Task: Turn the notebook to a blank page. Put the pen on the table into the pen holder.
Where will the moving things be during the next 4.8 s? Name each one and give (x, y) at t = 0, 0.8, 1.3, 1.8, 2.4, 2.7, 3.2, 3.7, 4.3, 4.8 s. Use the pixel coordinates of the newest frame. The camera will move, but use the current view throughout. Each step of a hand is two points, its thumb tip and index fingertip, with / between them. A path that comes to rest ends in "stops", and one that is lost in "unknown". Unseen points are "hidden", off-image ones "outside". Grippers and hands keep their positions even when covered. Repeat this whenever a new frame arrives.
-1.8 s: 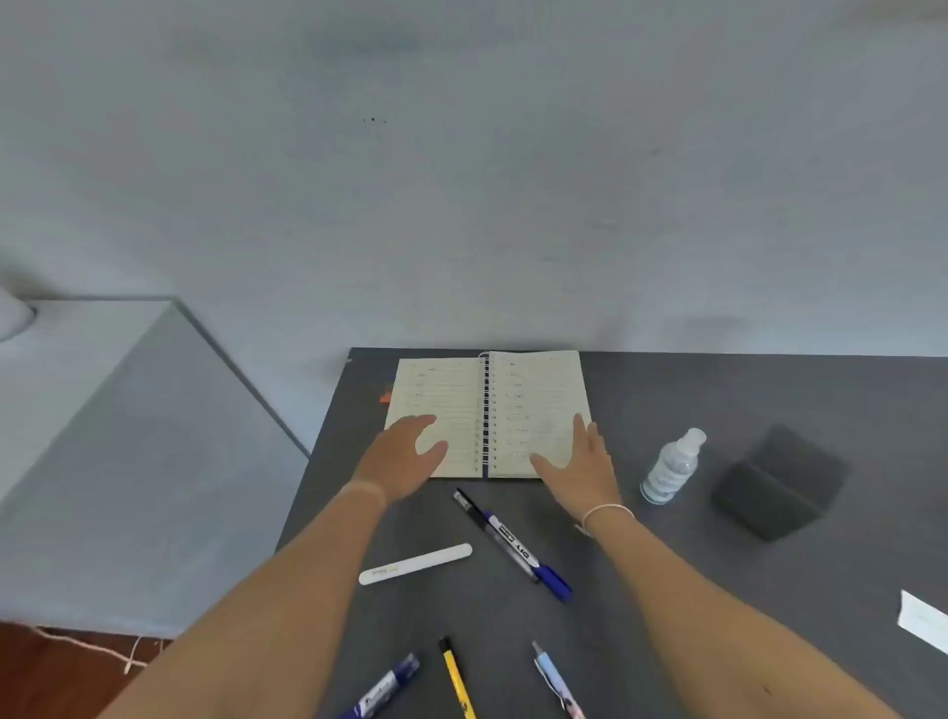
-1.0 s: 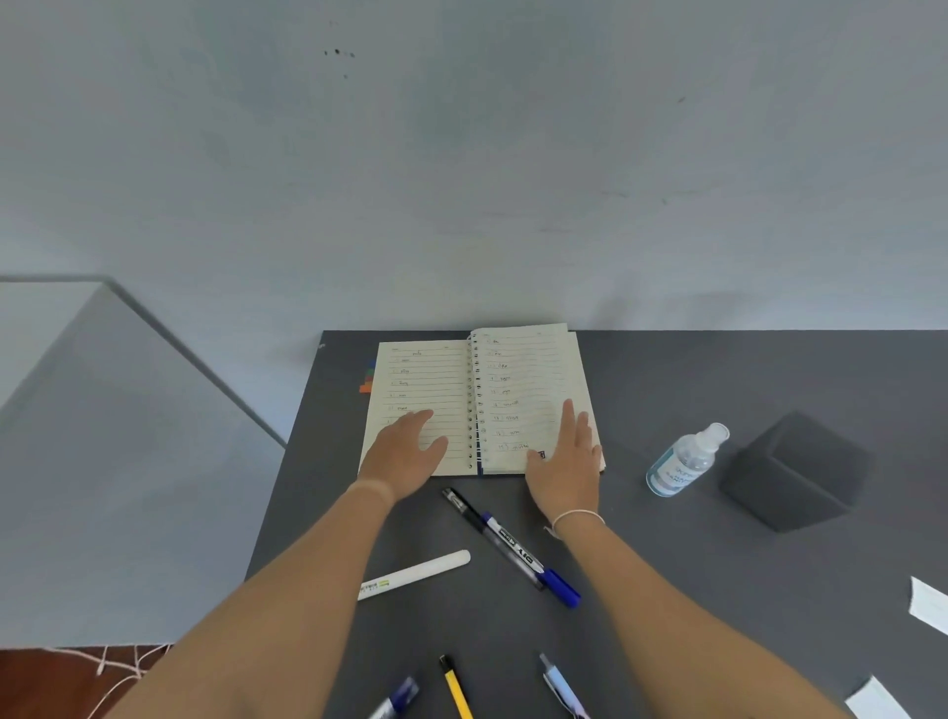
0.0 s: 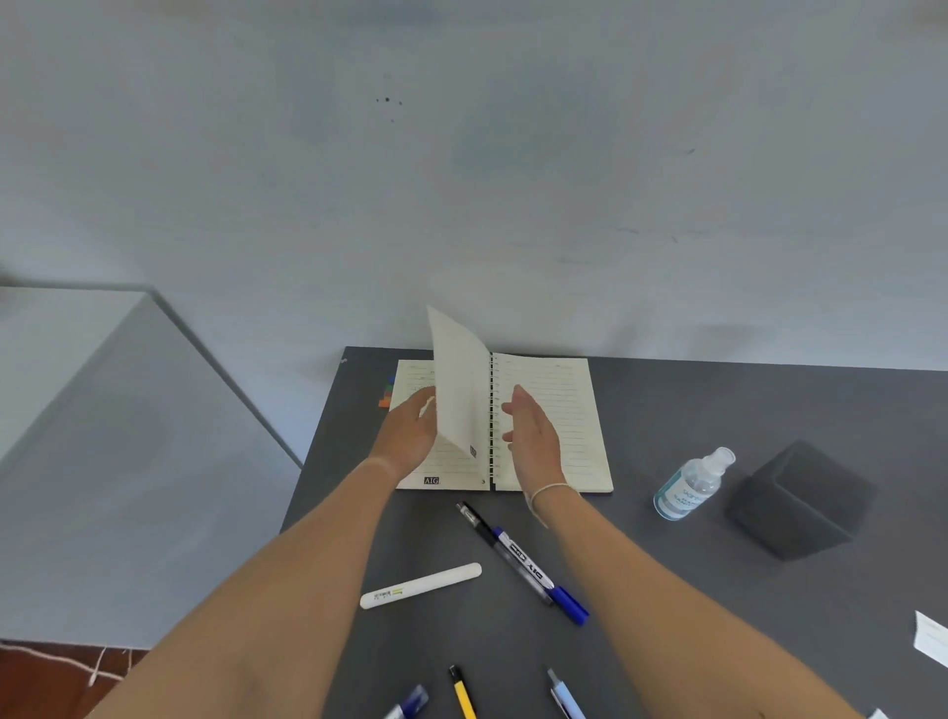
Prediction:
white highlighter pen: (421, 586) (421, 586) (421, 586) (421, 586) (421, 586) (436, 579) (419, 586) (379, 610) (390, 641) (380, 707)
white marker with blue cap: (539, 575) (539, 575) (539, 575) (539, 575) (539, 575) (521, 553) (530, 542) (501, 541) (558, 580) (593, 660)
clear pen with black cap: (502, 551) (502, 551) (502, 551) (502, 551) (502, 551) (502, 551) (502, 551) (493, 548) (553, 587) (582, 670)
left hand: (439, 402)/(449, 396) (446, 426)/(443, 393) (449, 452)/(450, 423) (432, 456)/(434, 429) (427, 509)/(426, 481) (432, 586)/(430, 558) (412, 609)/(408, 594) (371, 638)/(362, 644) (389, 655)/(373, 689) outside
right hand: (515, 392)/(507, 388) (519, 426)/(527, 409) (519, 443)/(527, 423) (523, 448)/(530, 427) (538, 507)/(532, 490) (533, 560)/(531, 559) (536, 557)/(539, 551) (512, 561)/(510, 546) (570, 611)/(557, 608) (606, 703)/(608, 708)

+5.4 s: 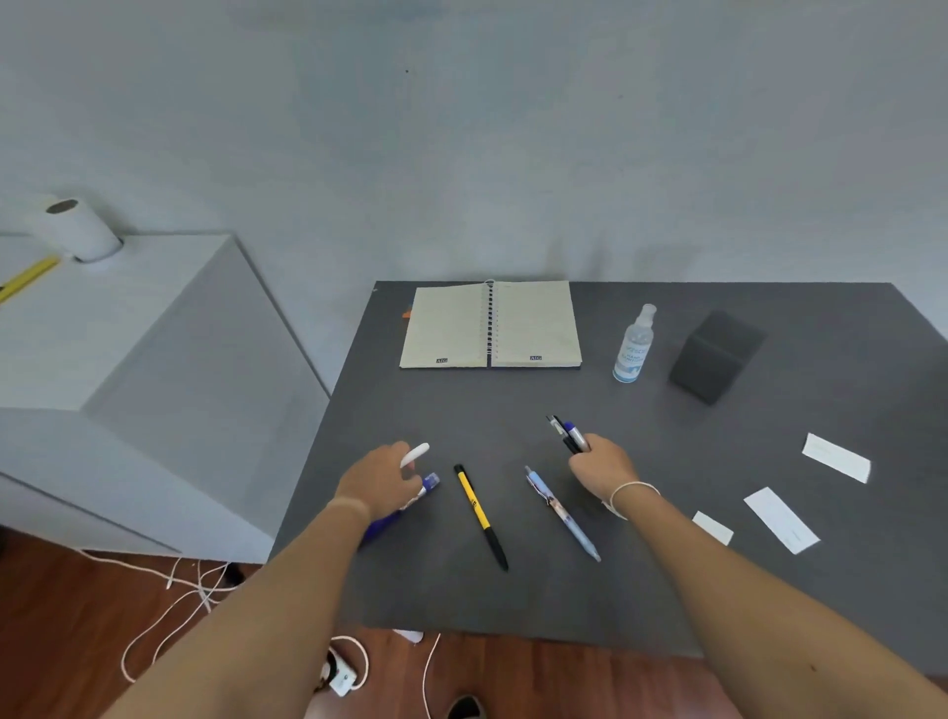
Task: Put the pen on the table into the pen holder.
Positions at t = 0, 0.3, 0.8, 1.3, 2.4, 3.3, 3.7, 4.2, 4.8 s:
white highlighter pen: (410, 457) (418, 478) (453, 408) (599, 313) (698, 286) (707, 337) stops
white marker with blue cap: (579, 437) (583, 449) (603, 443) (735, 341) (747, 333) (753, 341) stops
clear pen with black cap: (570, 442) (574, 453) (594, 446) (725, 337) (757, 305) (744, 335) stops
thick blue marker: (400, 507) (421, 492) (455, 421) (589, 341) (719, 305) (720, 323) stops
left hand: (416, 477)/(403, 475) (422, 498)/(408, 493) (455, 432)/(447, 431) (605, 340)/(608, 336) (731, 288)/(733, 276) (724, 281)/(722, 271) (724, 240)/(729, 228) (543, 275)/(545, 263) (448, 430)/(444, 428)
right hand: (584, 465)/(584, 463) (586, 476)/(586, 475) (603, 471)/(604, 469) (722, 350)/(720, 356) (760, 295)/(759, 286) (778, 289)/(777, 280) (793, 265)/(795, 256) (630, 304)/(621, 297) (532, 450)/(528, 446)

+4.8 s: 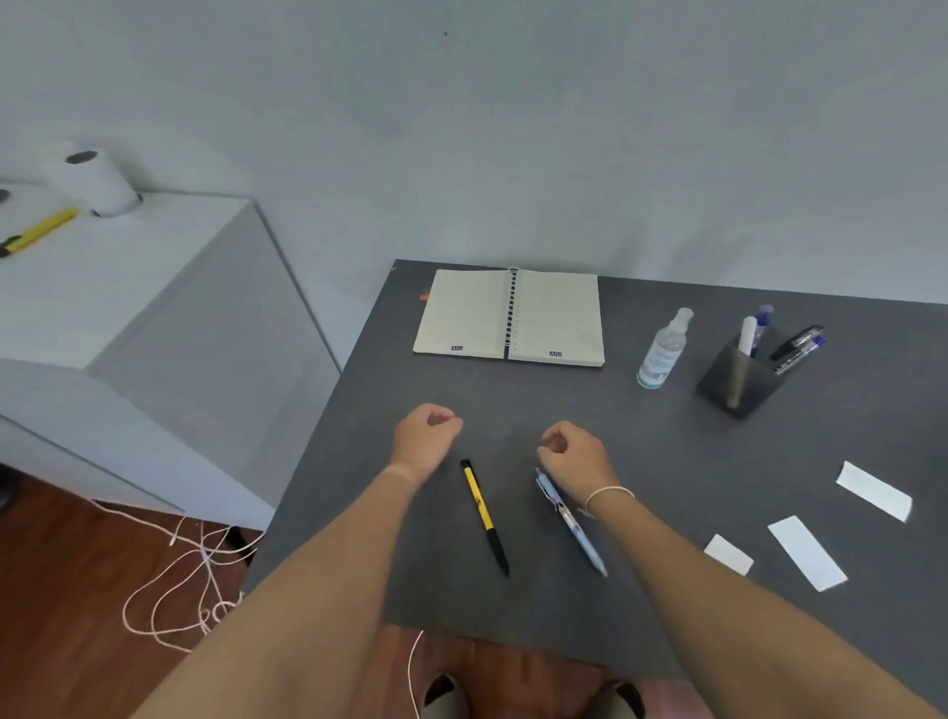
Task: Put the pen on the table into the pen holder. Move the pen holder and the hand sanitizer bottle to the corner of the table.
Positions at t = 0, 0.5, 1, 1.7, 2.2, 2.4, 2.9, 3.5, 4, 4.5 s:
white highlighter pen: (744, 347) (744, 347) (744, 347) (744, 347) (744, 347) (744, 347) (744, 347) (744, 347) (747, 344) (782, 289)
white marker with blue cap: (794, 357) (794, 357) (794, 357) (794, 357) (794, 357) (794, 357) (794, 357) (794, 357) (798, 344) (827, 275)
clear pen with black cap: (785, 348) (785, 348) (785, 348) (785, 348) (785, 348) (785, 348) (785, 348) (785, 348) (801, 328) (829, 261)
thick blue marker: (758, 329) (758, 329) (758, 329) (758, 329) (758, 329) (758, 329) (758, 329) (758, 329) (757, 317) (802, 273)
yellow and black pen: (484, 516) (468, 510) (605, 418) (799, 310) (805, 301) (795, 322) (771, 340) (763, 377) (771, 370) (822, 307)
light blue patterned pen: (572, 523) (551, 473) (700, 426) (836, 314) (798, 355) (796, 353) (792, 350) (792, 350) (786, 341) (817, 280)
black mesh pen holder: (742, 377) (742, 377) (742, 377) (742, 377) (742, 377) (742, 377) (742, 377) (748, 379) (743, 371) (783, 314)
left hand: (457, 422)/(454, 420) (485, 471)/(474, 474) (613, 378)/(614, 375) (791, 276)/(796, 263) (787, 269)/(805, 254) (786, 295)/(799, 281) (760, 327)/(770, 318) (717, 371)/(715, 337) (723, 374)/(733, 342) (766, 322)/(764, 296)
right hand: (543, 451)/(540, 447) (553, 475)/(551, 470) (676, 357)/(684, 353) (858, 255)/(875, 249) (803, 316)/(812, 311) (806, 328)/(808, 325) (832, 345)/(832, 334) (761, 406)/(787, 371) (757, 395)/(780, 363) (801, 334)/(804, 310)

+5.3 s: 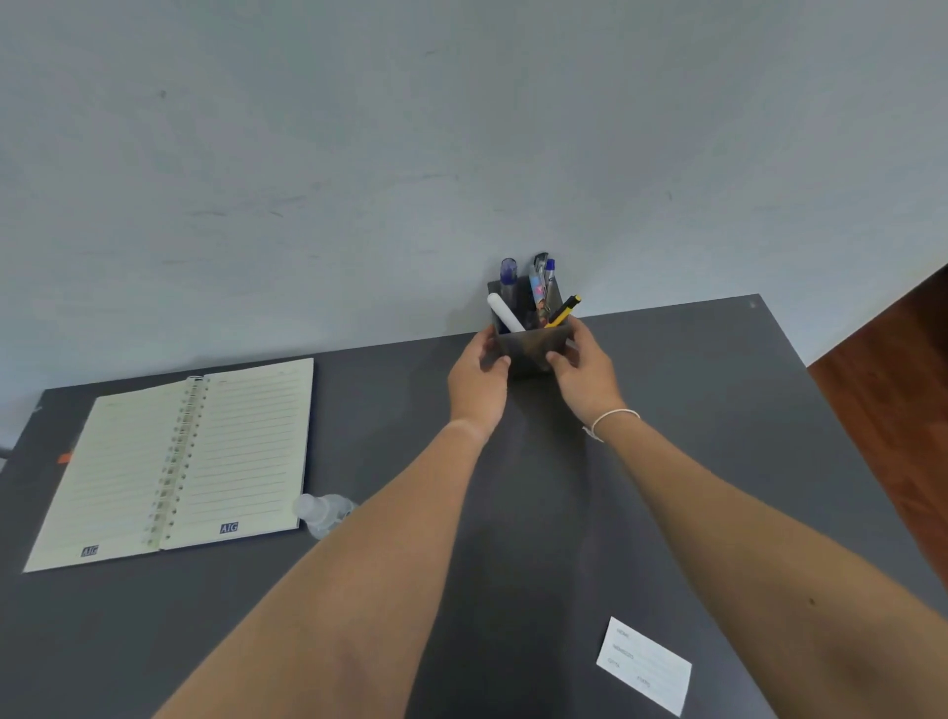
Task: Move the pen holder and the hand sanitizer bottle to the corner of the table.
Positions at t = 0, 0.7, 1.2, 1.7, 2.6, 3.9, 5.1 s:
hand sanitizer bottle: (329, 516) (329, 516) (329, 516) (329, 516) (422, 491) (606, 312) (599, 311)
left hand: (505, 361)/(501, 328) (508, 370)/(491, 331) (460, 496)/(447, 440) (306, 661)/(316, 608) (315, 598)/(336, 546) (546, 472)/(527, 430) (548, 518)/(530, 465)
right hand: (552, 355)/(556, 317) (556, 371)/(570, 324) (518, 451)/(528, 401) (346, 547)/(379, 481) (404, 485)/(421, 459) (602, 307)/(606, 287) (656, 396)/(661, 358)

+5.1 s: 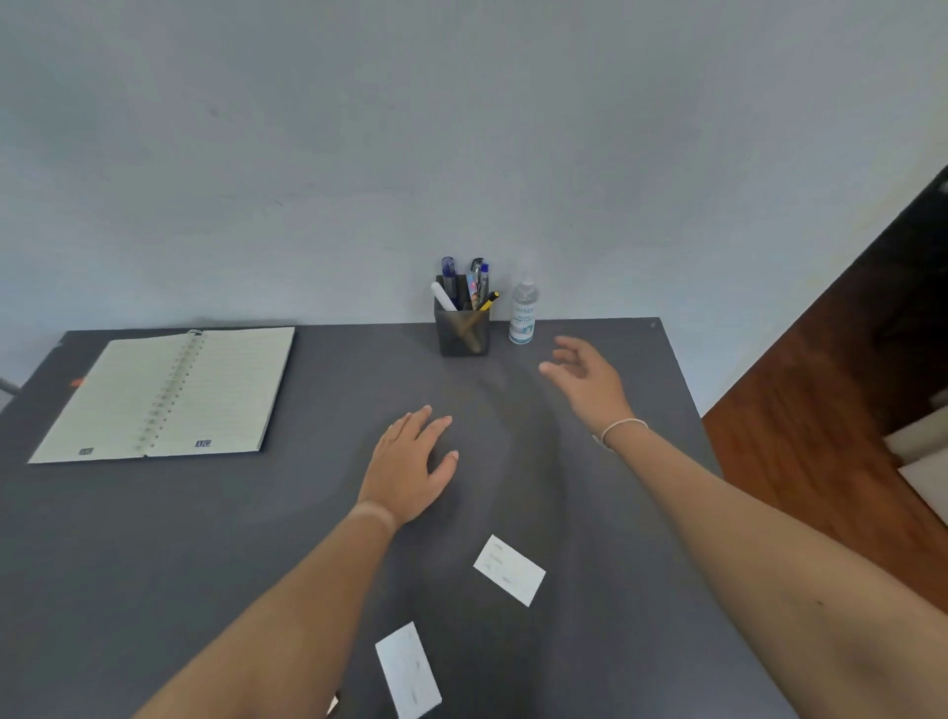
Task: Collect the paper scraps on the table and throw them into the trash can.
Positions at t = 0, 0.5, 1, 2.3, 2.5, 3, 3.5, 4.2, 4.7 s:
white paper scrap: (333, 704) (333, 704) (326, 680) (388, 583) (403, 576) (430, 595) (440, 581) (447, 597) (431, 604)
white paper scrap: (407, 672) (407, 672) (406, 667) (461, 579) (476, 570) (437, 596) (438, 595) (447, 610) (431, 626)
left hand: (451, 452)/(446, 415) (382, 563)/(383, 514) (322, 716)/(311, 631) (344, 613)/(370, 559) (352, 607)/(382, 550) (392, 616)/(398, 546) (397, 601)/(406, 552) (405, 626)/(427, 591) (393, 640)/(418, 602)
right hand: (541, 366)/(551, 342) (495, 536)/(505, 491) (406, 699)/(406, 625) (494, 585)/(482, 570) (510, 582)/(498, 563) (470, 600)/(462, 598) (472, 599)/(464, 581) (473, 608)/(472, 580) (525, 604)/(531, 557)

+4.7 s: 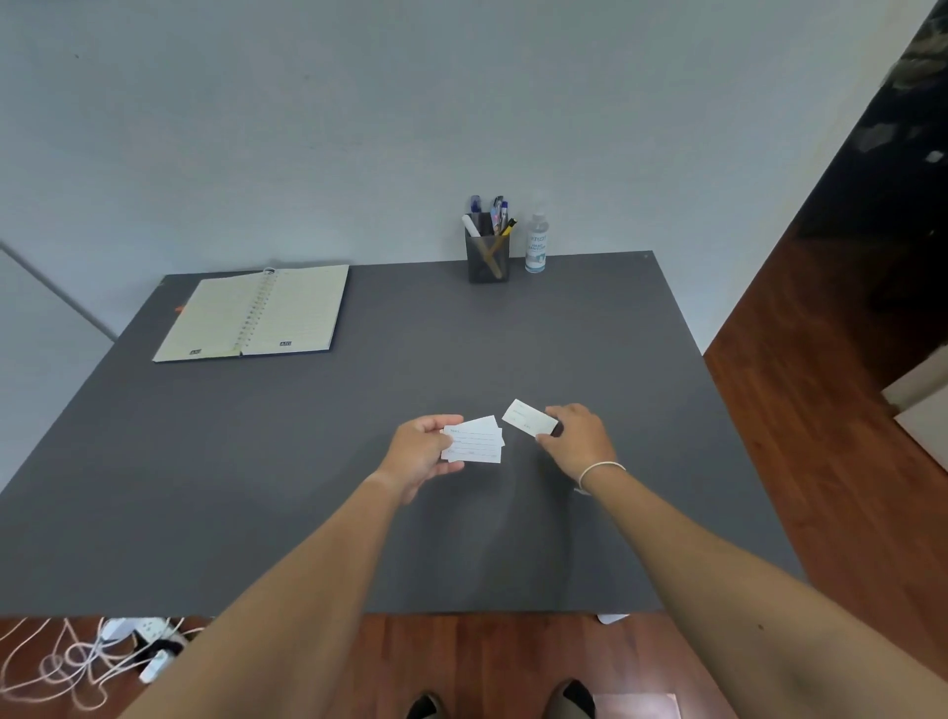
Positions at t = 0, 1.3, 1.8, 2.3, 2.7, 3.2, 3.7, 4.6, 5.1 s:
white paper scrap: (471, 439) (472, 449) (471, 446) (484, 409) (518, 392) (550, 393) (571, 378) (575, 342) (627, 325)
white paper scrap: (472, 445) (474, 454) (473, 452) (487, 415) (519, 395) (551, 396) (571, 379) (575, 342) (627, 325)
white paper scrap: (530, 420) (531, 421) (529, 426) (514, 402) (524, 394) (554, 397) (571, 380) (575, 342) (626, 326)
left hand: (446, 444)/(463, 423) (448, 454)/(464, 434) (447, 451)/(464, 431) (461, 418)/(474, 396) (496, 394)/(504, 374) (531, 393)/(541, 372) (548, 379)/(561, 362) (551, 342)/(568, 324) (607, 324)/(621, 313)
right hand: (542, 434)/(547, 409) (545, 437)/(548, 427) (548, 432)/(545, 419) (537, 408)/(533, 386) (550, 400)/(550, 383) (575, 402)/(577, 382) (592, 384)/(588, 360) (596, 356)/(588, 325) (645, 337)/(636, 314)

